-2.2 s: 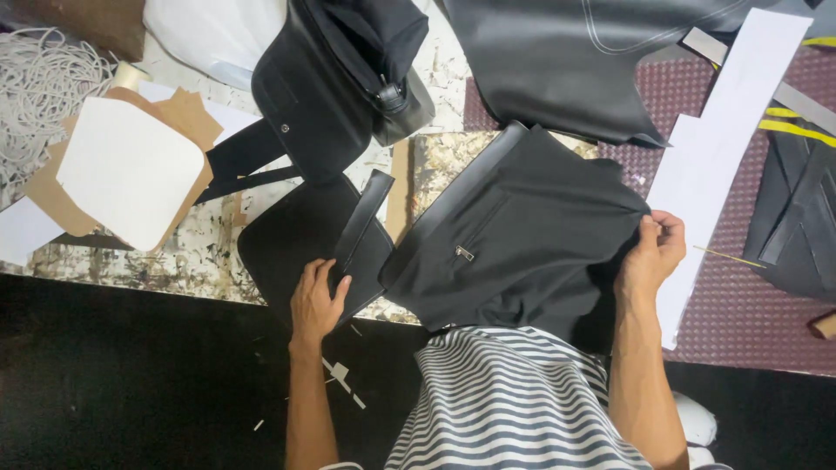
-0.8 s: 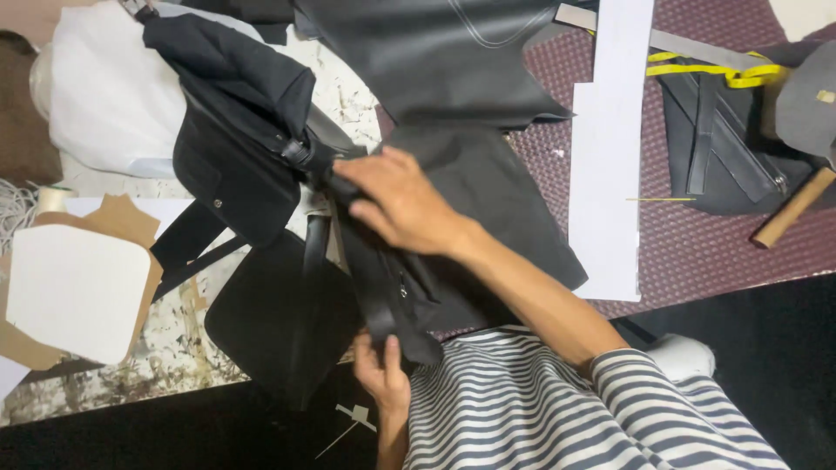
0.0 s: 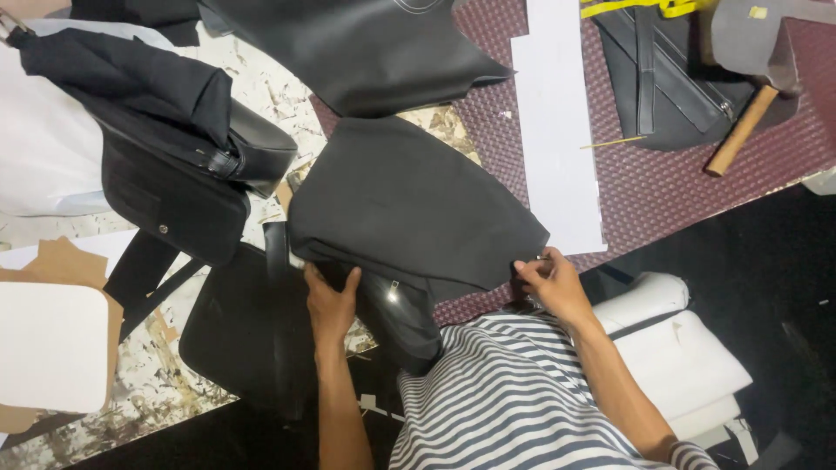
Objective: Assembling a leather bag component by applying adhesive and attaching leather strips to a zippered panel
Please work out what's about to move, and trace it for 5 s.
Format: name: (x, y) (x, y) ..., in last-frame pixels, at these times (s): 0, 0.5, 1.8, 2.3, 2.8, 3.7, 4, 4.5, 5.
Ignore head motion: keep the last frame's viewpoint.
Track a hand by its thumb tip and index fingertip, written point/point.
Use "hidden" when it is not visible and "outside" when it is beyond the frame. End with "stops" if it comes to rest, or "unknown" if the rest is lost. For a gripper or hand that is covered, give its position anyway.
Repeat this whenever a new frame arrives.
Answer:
black fabric lining with zip pocket: (405, 228) (415, 223) (375, 244) (371, 246) (374, 257) (368, 247) stops
long black leather strip: (281, 313) (281, 313) (281, 313) (277, 312) (278, 301) (402, 282) (426, 274) (463, 224) (490, 170)
left hand: (357, 268)/(310, 261) (340, 292)/(299, 277) (349, 308)/(332, 296) (280, 326)/(265, 321) (278, 321)/(273, 314) (362, 278)/(327, 259) (388, 267)/(357, 245) (395, 235)/(351, 215) (498, 219)/(484, 198)
right hand: (515, 264)/(530, 262) (537, 254)/(548, 254) (388, 339)/(389, 328) (421, 336)/(412, 320) (436, 280)/(429, 265) (483, 324)/(484, 306) (525, 323)/(528, 308) (582, 222)/(579, 203) (694, 115)/(721, 82)

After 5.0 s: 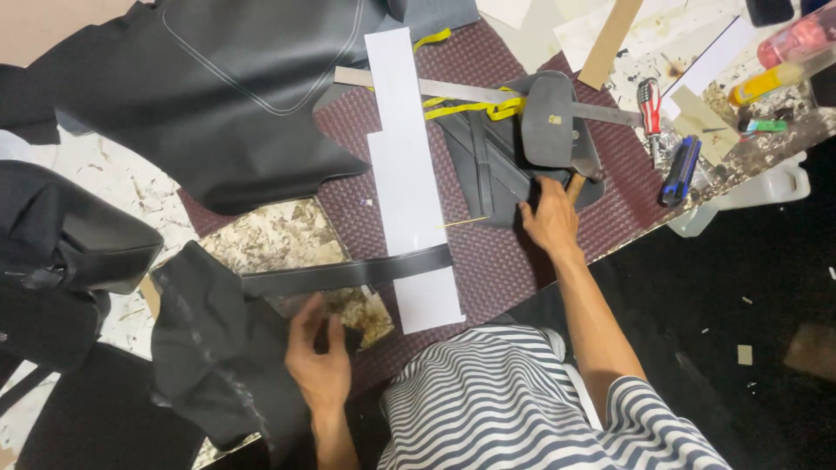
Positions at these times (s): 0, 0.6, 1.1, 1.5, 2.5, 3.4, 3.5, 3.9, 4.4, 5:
zippered black leather panel: (496, 170) (495, 164) (493, 161) (469, 152) (460, 152) (460, 152) (460, 152) (460, 152) (467, 181) (473, 179)
grey rounded leather scrap: (547, 117) (547, 117) (547, 117) (547, 117) (545, 113) (570, 83) (617, 57) (637, 139) (640, 151) (640, 151)
small glue spreader card: (555, 120) (555, 120) (555, 120) (555, 120) hidden (586, 126) (640, 106) (649, 188) (663, 193) (613, 166)
left hand: (332, 318)/(319, 299) (440, 267)/(433, 250) (491, 209)/(489, 189) (456, 173)/(437, 141) (521, 156)/(518, 113) (539, 149)/(520, 69) (540, 149)/(523, 70) (537, 145)/(534, 74) (472, 173)/(431, 139) (466, 173)/(450, 172)
right hand: (523, 203)/(539, 177) (524, 200)/(537, 171) (537, 201)/(524, 186) (490, 209)/(480, 199) (557, 124)/(560, 118) (584, 127)/(587, 128) (637, 106)/(640, 109) (650, 191)/(649, 191) (663, 197)/(666, 193) (545, 128)/(548, 104)

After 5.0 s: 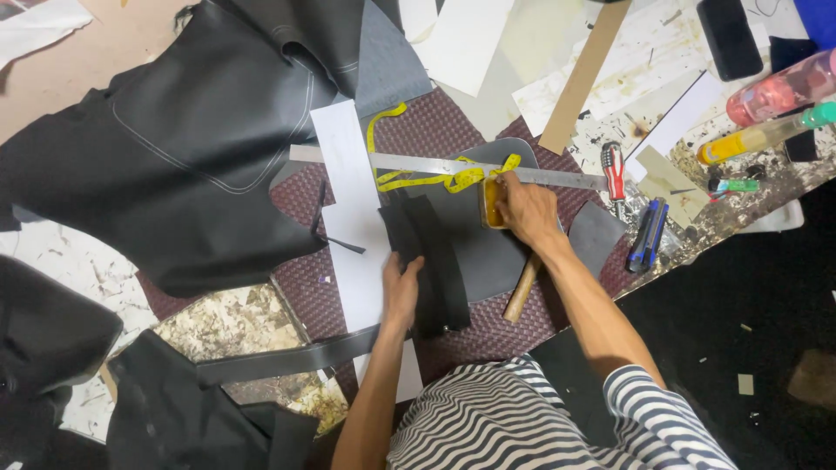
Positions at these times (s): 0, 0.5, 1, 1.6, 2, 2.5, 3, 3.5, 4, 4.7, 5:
zippered black leather panel: (426, 265) (431, 299) (384, 321) (348, 335) (353, 339) (350, 334) (369, 349) (370, 349) (366, 342) stops
small glue spreader card: (571, 246) (526, 224) (538, 223) (518, 219) (523, 223) (529, 207) (462, 237) (403, 249) (402, 272) (398, 231) (401, 236)
left hand: (418, 260)/(406, 253) (435, 285)/(417, 262) (393, 318)/(373, 277) (360, 337)/(334, 293) (351, 336)/(320, 293) (354, 330)/(322, 291) (380, 343)/(355, 301) (379, 342)/(353, 294) stops
right hand: (501, 207)/(503, 184) (527, 231)/(538, 217) (547, 221)/(551, 210) (524, 219)/(528, 217) (530, 220)/(535, 218) (537, 207)/(543, 199) (470, 237)/(479, 223) (414, 244)/(414, 241) (412, 265)/(408, 266) (410, 225)/(405, 228) (413, 229)/(407, 233)

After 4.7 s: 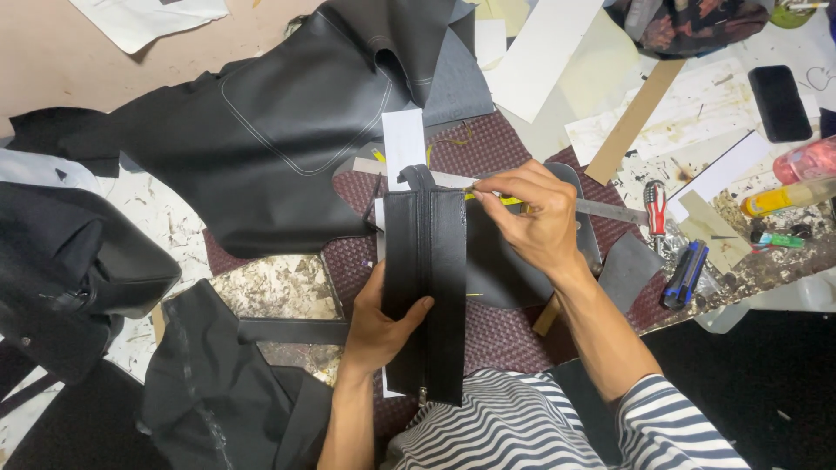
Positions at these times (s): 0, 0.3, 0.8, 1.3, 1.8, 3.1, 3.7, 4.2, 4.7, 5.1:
zippered black leather panel: (425, 295) (424, 292) (425, 277) (424, 266) (420, 260) (395, 228) (403, 230) (408, 236) (399, 235) (405, 243)
small glue spreader card: (469, 191) (471, 195) (466, 213) (464, 221) (464, 245) (536, 243) (462, 249) (460, 234) (459, 276) (452, 215)
left hand: (429, 294)/(414, 249) (429, 293)/(415, 248) (431, 279)/(412, 233) (431, 267)/(412, 225) (426, 258)/(403, 218) (426, 260)/(401, 232) (433, 260)/(412, 234) (435, 269)/(416, 243) (427, 268)/(408, 239) (426, 281)/(406, 247)
right hand: (479, 189)/(475, 189) (481, 193)/(476, 194) (478, 214)/(471, 219) (475, 222)/(468, 228) (478, 247)/(468, 255) (543, 246)/(548, 237) (465, 245)/(467, 248) (463, 229)/(464, 236) (465, 270)/(465, 280) (460, 215)/(457, 218)

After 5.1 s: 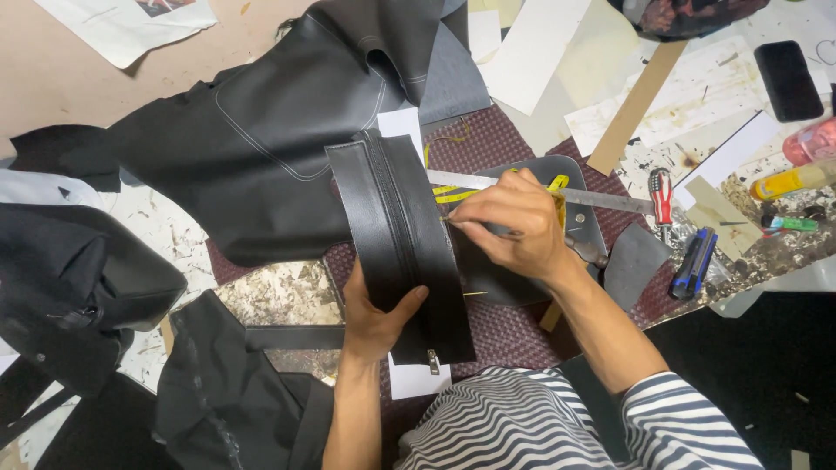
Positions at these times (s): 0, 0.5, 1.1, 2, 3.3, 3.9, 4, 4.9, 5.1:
zippered black leather panel: (402, 248) (371, 242) (355, 237) (373, 238) (349, 238) (351, 239) (346, 237) (305, 240) (324, 251)
small glue spreader card: (447, 219) (553, 200) (562, 234) (473, 295) (456, 291) (441, 271) (436, 274) (490, 291) (463, 318)
left hand: (425, 286)/(403, 252) (415, 272)/(371, 241) (410, 269)/(374, 245) (421, 269)/(394, 249) (400, 260)/(365, 244) (403, 266)/(366, 246) (400, 264)/(364, 245) (336, 290)/(330, 274) (351, 272)/(319, 255)
right hand: (456, 219)/(452, 222) (557, 203)/(559, 201) (565, 234)/(567, 233) (481, 291)/(482, 297) (474, 286)/(466, 296) (442, 266)/(445, 272) (442, 270)/(443, 278) (498, 282)/(500, 283) (464, 309)/(471, 312)

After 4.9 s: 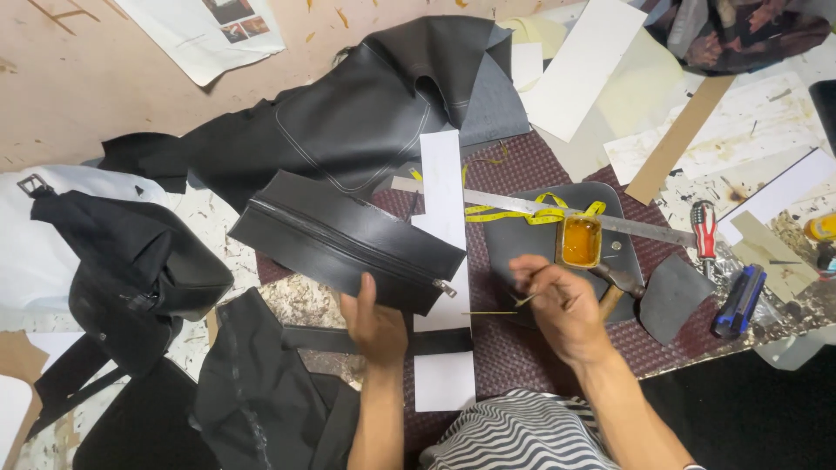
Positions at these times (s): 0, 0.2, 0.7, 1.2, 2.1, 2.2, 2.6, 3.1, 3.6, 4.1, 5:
zippered black leather panel: (347, 243) (366, 253) (431, 244) (501, 280) (382, 274) (387, 274) (406, 274) (423, 288) (422, 288) (424, 290) (429, 298)
small glue spreader card: (522, 302) (494, 327) (498, 282) (553, 287) (573, 247) (580, 241) (573, 287) (472, 229) (473, 231) (470, 230) (475, 200)
left hand: (372, 292)/(368, 276) (388, 274)/(360, 256) (459, 303)/(480, 310) (494, 327)/(485, 267) (393, 303)/(381, 290) (397, 305)/(385, 290) (423, 292)/(401, 266) (440, 309)/(417, 278) (441, 311)/(421, 278) (434, 310)/(419, 276) (435, 316)/(422, 279)
right hand: (531, 294)/(532, 295) (495, 318)/(502, 322) (505, 279)/(511, 281) (564, 287)/(557, 281) (572, 252)/(572, 247) (578, 249)/(578, 244) (580, 284)/(577, 278) (477, 228)/(478, 228) (482, 232)/(480, 235) (482, 232)/(479, 233) (486, 196)/(485, 200)

